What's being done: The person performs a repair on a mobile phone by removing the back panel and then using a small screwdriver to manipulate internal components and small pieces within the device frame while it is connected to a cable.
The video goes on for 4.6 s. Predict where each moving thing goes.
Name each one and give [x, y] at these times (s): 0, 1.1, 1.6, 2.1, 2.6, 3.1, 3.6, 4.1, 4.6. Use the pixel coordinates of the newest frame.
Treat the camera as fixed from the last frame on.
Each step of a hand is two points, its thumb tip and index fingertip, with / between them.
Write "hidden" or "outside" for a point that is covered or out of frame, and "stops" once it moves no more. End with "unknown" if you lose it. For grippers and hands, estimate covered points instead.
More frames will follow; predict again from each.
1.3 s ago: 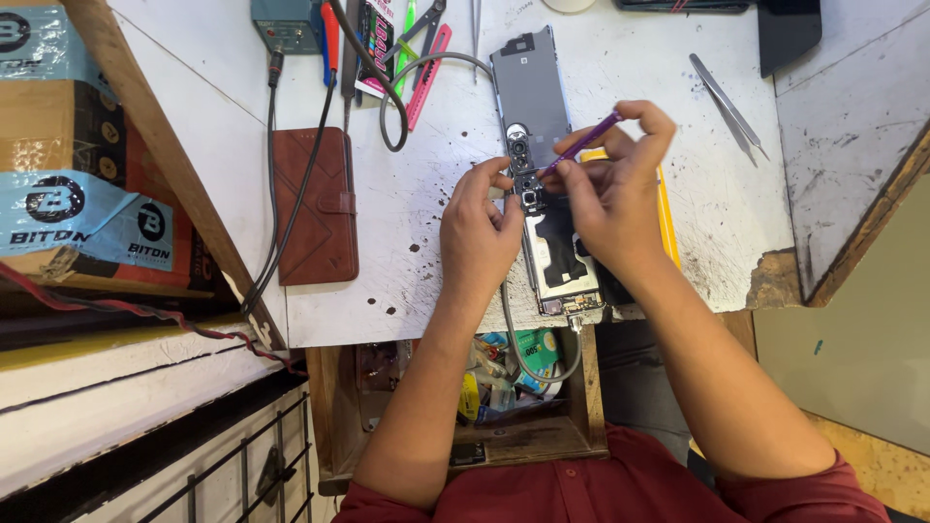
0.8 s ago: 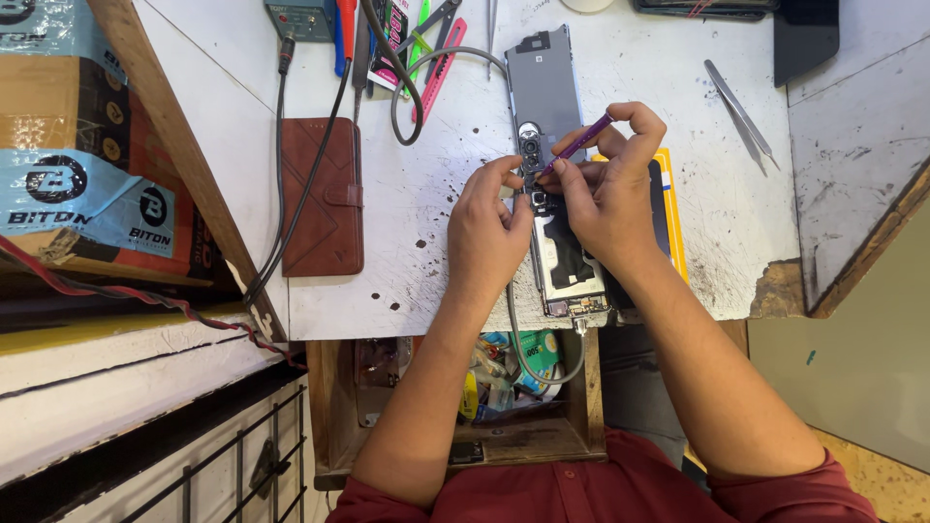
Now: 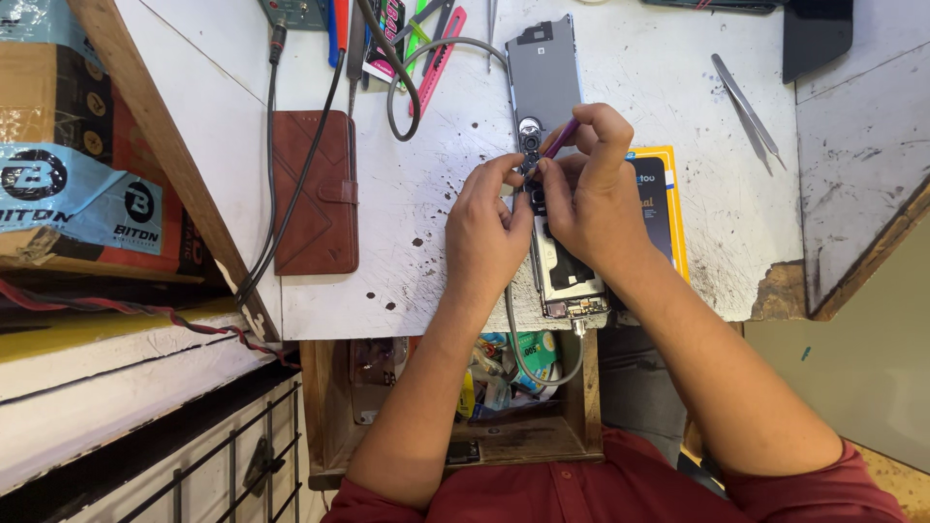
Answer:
small purple screwdriver: [558, 141] [551, 148] [654, 126] [621, 160] [589, 181] stops
left hand: [524, 200]/[517, 156] [532, 174]/[532, 151] [528, 181]/[526, 155] stops
right hand: [550, 159]/[586, 112] [548, 168]/[575, 131] [622, 150]/[689, 113] [595, 184]/[655, 136] [579, 191]/[622, 159] [583, 187]/[608, 176] [584, 184]/[607, 174] [579, 186]/[602, 178] [577, 192]/[599, 180]

